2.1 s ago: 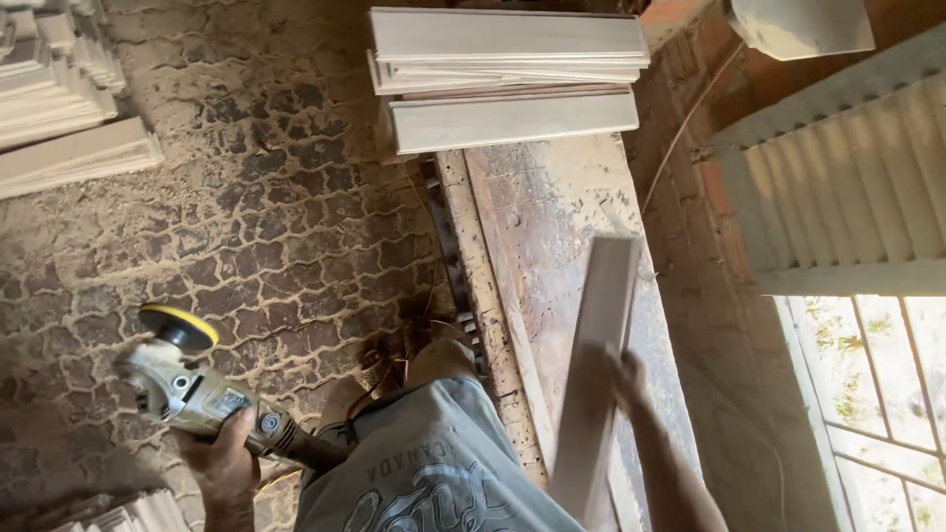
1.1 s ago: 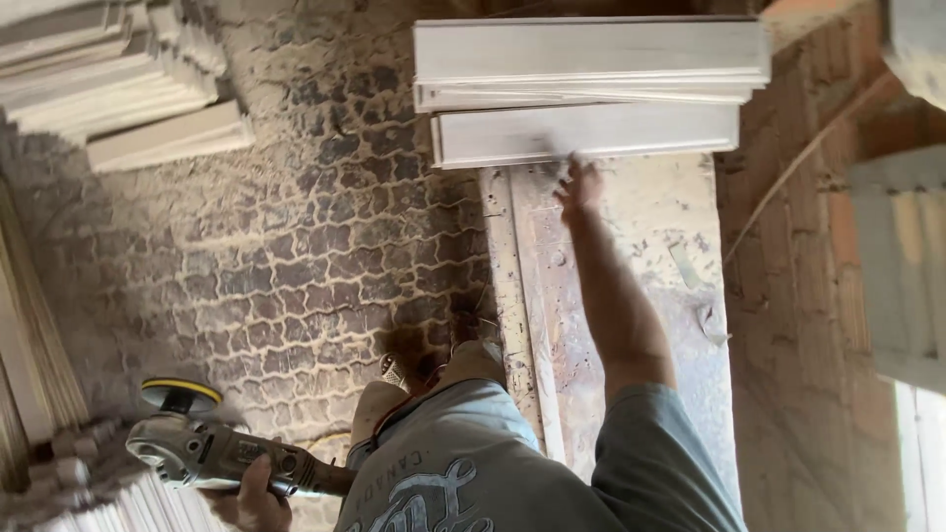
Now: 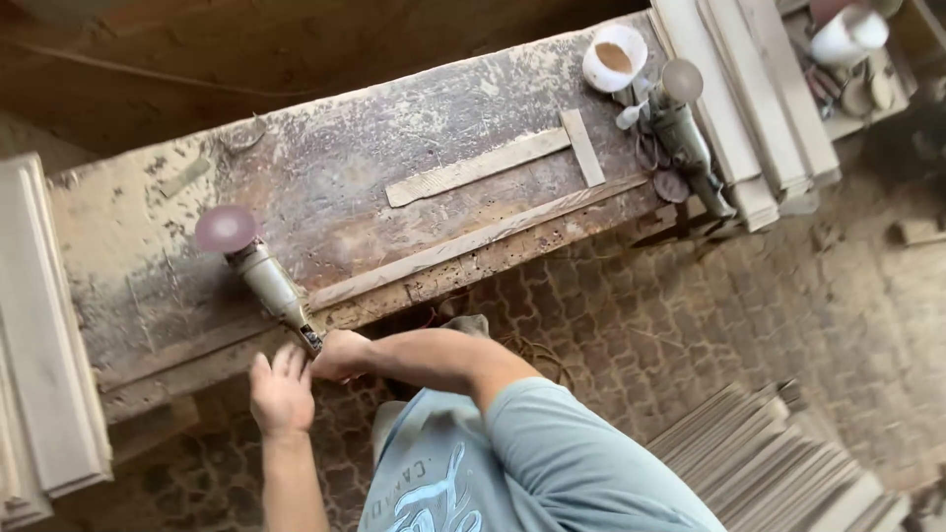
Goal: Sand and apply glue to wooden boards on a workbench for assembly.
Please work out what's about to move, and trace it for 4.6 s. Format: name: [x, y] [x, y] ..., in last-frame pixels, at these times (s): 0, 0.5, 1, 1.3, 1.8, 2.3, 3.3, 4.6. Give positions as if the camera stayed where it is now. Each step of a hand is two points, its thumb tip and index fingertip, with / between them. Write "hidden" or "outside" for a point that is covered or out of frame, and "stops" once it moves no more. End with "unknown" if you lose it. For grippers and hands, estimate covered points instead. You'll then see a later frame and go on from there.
angle sander with yellow pad: [269, 284] [297, 281] [297, 281] [297, 281] [297, 281] [297, 281] [297, 281] [532, 152]
pale wooden board: [707, 89] [707, 89] [707, 89] [772, 112] [771, 122] [559, 204] [511, 219] [511, 219]
left hand: [256, 359]/[283, 350] [402, 428]/[402, 435] [456, 393]/[434, 401] [488, 353]/[460, 367] [545, 292]/[527, 306] [555, 275]/[531, 286] [389, 234]/[354, 215] [542, 210]/[529, 190]
right hand: [318, 373]/[335, 375] [407, 371]/[405, 342] [714, 232]/[722, 227] [772, 195]/[795, 187] [781, 188]/[825, 162] [645, 231]/[632, 193] [544, 248]/[552, 223] [526, 170]/[518, 164]

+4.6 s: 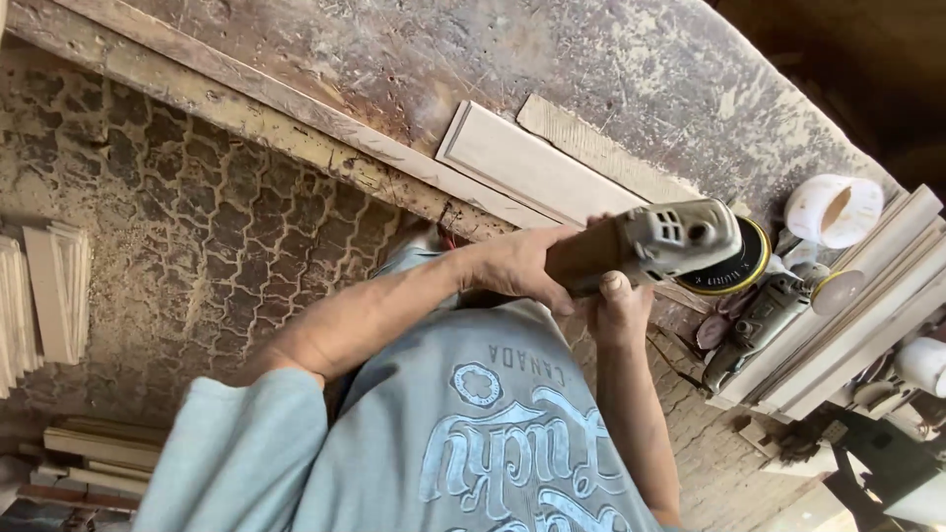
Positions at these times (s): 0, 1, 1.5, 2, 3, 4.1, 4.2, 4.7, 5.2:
angle sander with yellow pad: [639, 248] [475, 230] [459, 274] [435, 181] [598, 261] [634, 288] [605, 270] [450, 212] [638, 300]
left hand: [576, 321]/[591, 259] [569, 284]/[526, 246] [559, 313]/[510, 290] [496, 236]/[467, 196] [619, 306]/[602, 268] [635, 326]/[624, 289] [610, 312]/[595, 275] [514, 269]/[485, 235] [626, 330]/[625, 296]
right hand: [609, 267]/[613, 224] [536, 357]/[536, 304] [545, 381]/[548, 342] [627, 321]/[664, 276] [669, 291]/[683, 290] [686, 263]/[692, 274] [688, 260]/[700, 275] [688, 260]/[702, 268] [683, 253]/[694, 265]

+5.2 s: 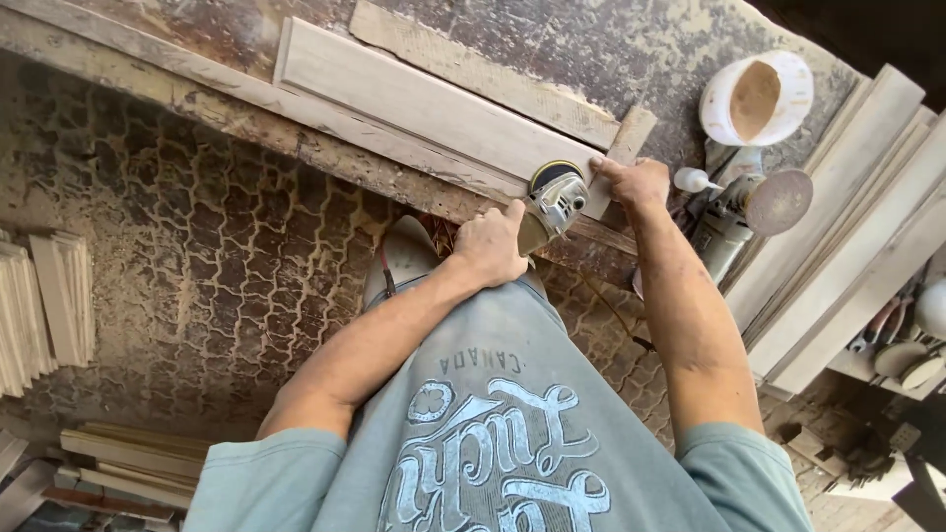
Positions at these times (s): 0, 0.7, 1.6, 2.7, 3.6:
angle sander with yellow pad: [540, 222] [295, 154] [366, 146] [322, 159] [302, 385]
pale wooden board: [440, 115] [440, 115] [440, 115] [417, 114] [346, 134]
left hand: [515, 253]/[510, 215] [323, 189]/[289, 159] [380, 192]/[347, 157] [346, 203]/[311, 172] [308, 379]/[317, 387]
right hand: [595, 162]/[616, 175] [608, 160]/[631, 174] [572, 195]/[588, 200] [483, 161]/[489, 133] [384, 83]/[392, 77]

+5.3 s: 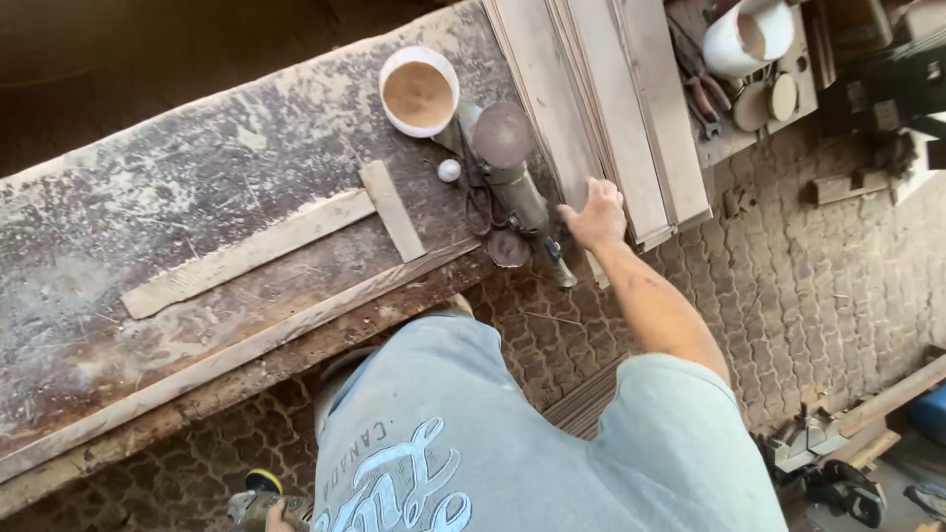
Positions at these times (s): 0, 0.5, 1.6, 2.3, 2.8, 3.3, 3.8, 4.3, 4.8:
angle sander with yellow pad: [266, 510] [302, 490] [295, 520] outside [89, 456] [290, 349] [145, 451] [324, 344] [324, 347]
pale wooden board: [547, 118] [554, 135] [269, 305] [245, 310] [233, 319] stops
left hand: [278, 494]/[290, 492] [315, 482]/[318, 493] [316, 512]/[311, 527] [208, 521]/outside [126, 457]/[90, 462] [309, 379]/[274, 368] [189, 454]/[150, 458] [340, 376]/[303, 361] [343, 381]/[306, 368]
right hand: [561, 209]/[592, 180] [554, 204]/[595, 183] [344, 314]/[298, 287] [336, 294]/[302, 270] [392, 305]/[373, 267] [384, 327]/[373, 290] [396, 312]/[377, 271] [397, 256]/[388, 234] [393, 250]/[398, 227]

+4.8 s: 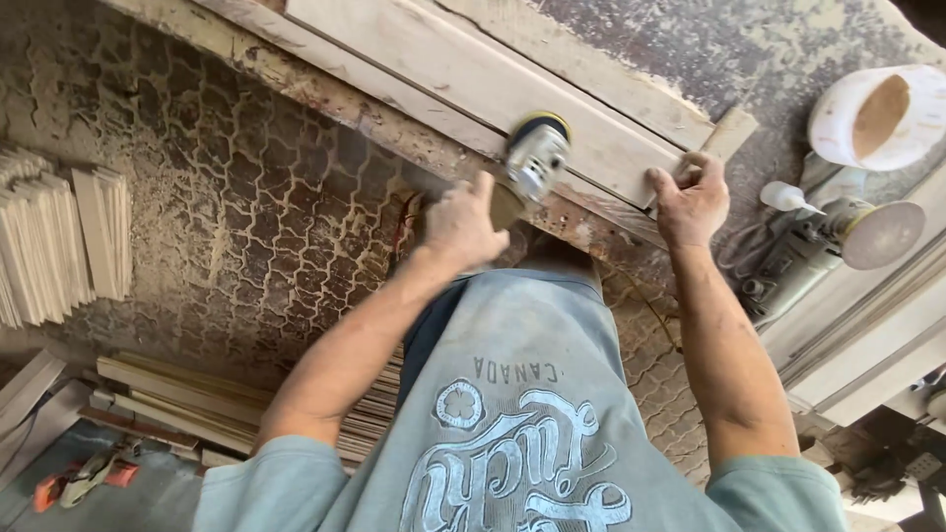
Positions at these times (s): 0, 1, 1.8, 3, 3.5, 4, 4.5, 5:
angle sander with yellow pad: [514, 189] [363, 132] [588, 167] [498, 168] [254, 172] [334, 303] [334, 282] [314, 264]
pale wooden board: [485, 86] [485, 86] [485, 86] [485, 86] [501, 67] [477, 45] [496, 83] outside
left hand: [499, 234]/[481, 187] [386, 175]/[337, 130] [570, 207]/[554, 158] [478, 208]/[462, 163] [300, 196]/[259, 179] [353, 299]/[343, 304] [348, 281]/[354, 289] [326, 265]/[330, 271]
right hand: [650, 172]/[682, 159] [668, 163]/[683, 157] [641, 204]/[657, 200] [621, 179]/[662, 135] [595, 149]/[627, 106] [502, 54]/[512, 10] [510, 53]/[525, 33] outside

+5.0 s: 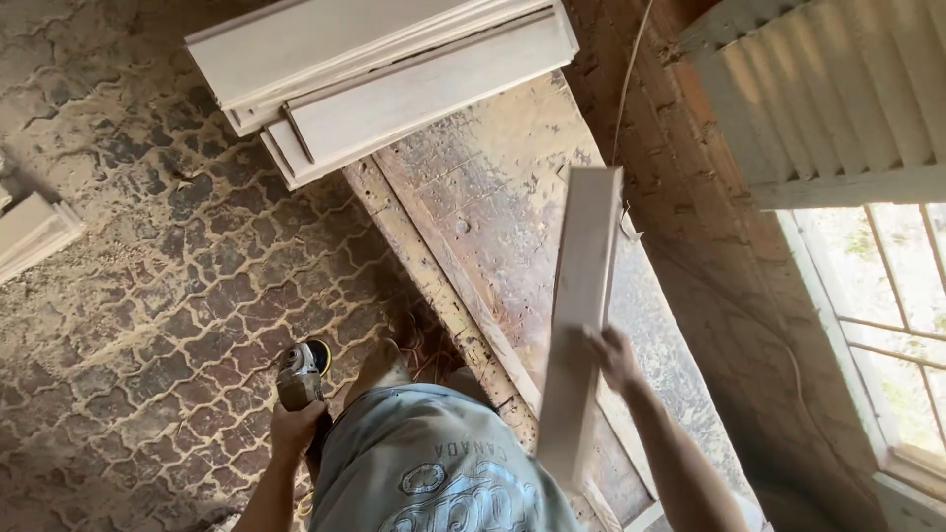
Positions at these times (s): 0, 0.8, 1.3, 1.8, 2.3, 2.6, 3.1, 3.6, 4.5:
angle sander with yellow pad: [301, 392] [270, 360] [309, 316] [329, 400] [367, 429] [376, 435] [348, 437] [341, 456] [419, 425]
pale wooden board: outside outside outside outside outside outside outside [615, 473] [644, 455]
left hand: [321, 405]/[306, 404] [296, 373]/[287, 370] [339, 320]/[331, 330] [347, 399]/[341, 396] [374, 435]/[352, 444] [382, 451]/[357, 440] [362, 452]/[325, 445] [364, 479]/[325, 462] [434, 460]/[413, 426]
right hand: [586, 335]/[587, 343] [391, 299]/[396, 288] outside outside outside outside outside [564, 453]/[550, 448] [569, 471]/[591, 455]

